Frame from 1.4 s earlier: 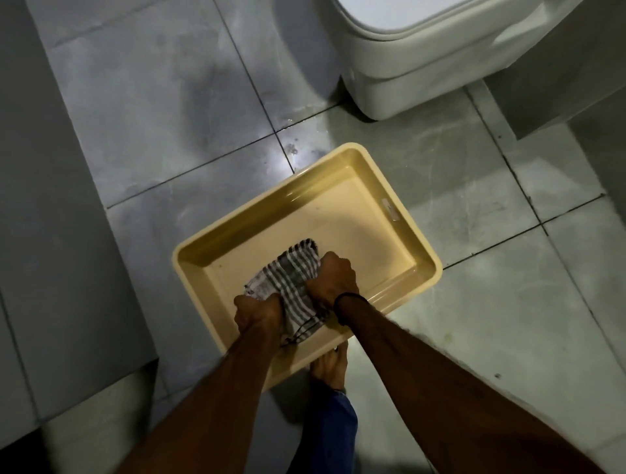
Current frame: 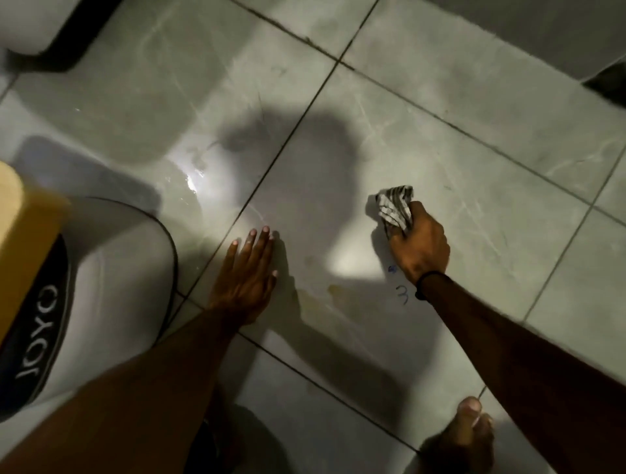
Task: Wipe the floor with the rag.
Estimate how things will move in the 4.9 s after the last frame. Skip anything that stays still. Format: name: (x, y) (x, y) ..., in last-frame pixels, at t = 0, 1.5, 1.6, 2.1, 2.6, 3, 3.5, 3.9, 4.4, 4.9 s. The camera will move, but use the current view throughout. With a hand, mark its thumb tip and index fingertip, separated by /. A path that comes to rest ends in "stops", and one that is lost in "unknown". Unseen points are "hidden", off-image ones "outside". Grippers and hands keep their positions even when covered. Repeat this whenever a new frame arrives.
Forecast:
striped grey and white rag: (395, 208) (309, 311) (316, 321) (342, 320) (384, 325) (364, 305) (403, 389) (318, 342) (272, 331) (360, 334)
left hand: (273, 271)/(267, 237) (260, 276)/(261, 241) stops
right hand: (393, 223)/(402, 217) (311, 338)/(289, 306) (320, 346)/(301, 309) (312, 356)/(330, 308) (348, 347)/(381, 303) (320, 346)/(344, 301) (344, 409)/(387, 375) (295, 387)/(304, 338) (259, 374)/(255, 328) (314, 363)/(342, 322)

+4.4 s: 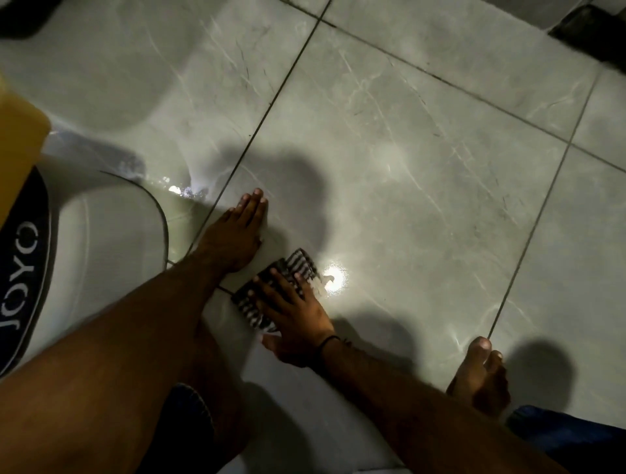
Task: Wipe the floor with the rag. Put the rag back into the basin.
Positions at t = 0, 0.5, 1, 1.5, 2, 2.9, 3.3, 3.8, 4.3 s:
striped grey and white rag: (276, 290) (367, 283) (381, 211) (347, 285) (405, 237) (334, 245) (326, 168) (226, 52) outside
left hand: (260, 234)/(259, 196) (260, 233)/(258, 195) (258, 238)/(257, 200) (259, 236)/(258, 198) (260, 234)/(259, 197) (332, 212)/(340, 221) (316, 138)/(326, 161) (127, 33)/(138, 48) outside
right hand: (266, 335)/(258, 288) (323, 317)/(348, 274) (354, 239)/(371, 202) (319, 320)/(329, 280) (384, 259)/(400, 229) (338, 228)/(332, 224) (325, 137)/(326, 154) outside/(253, 6) outside

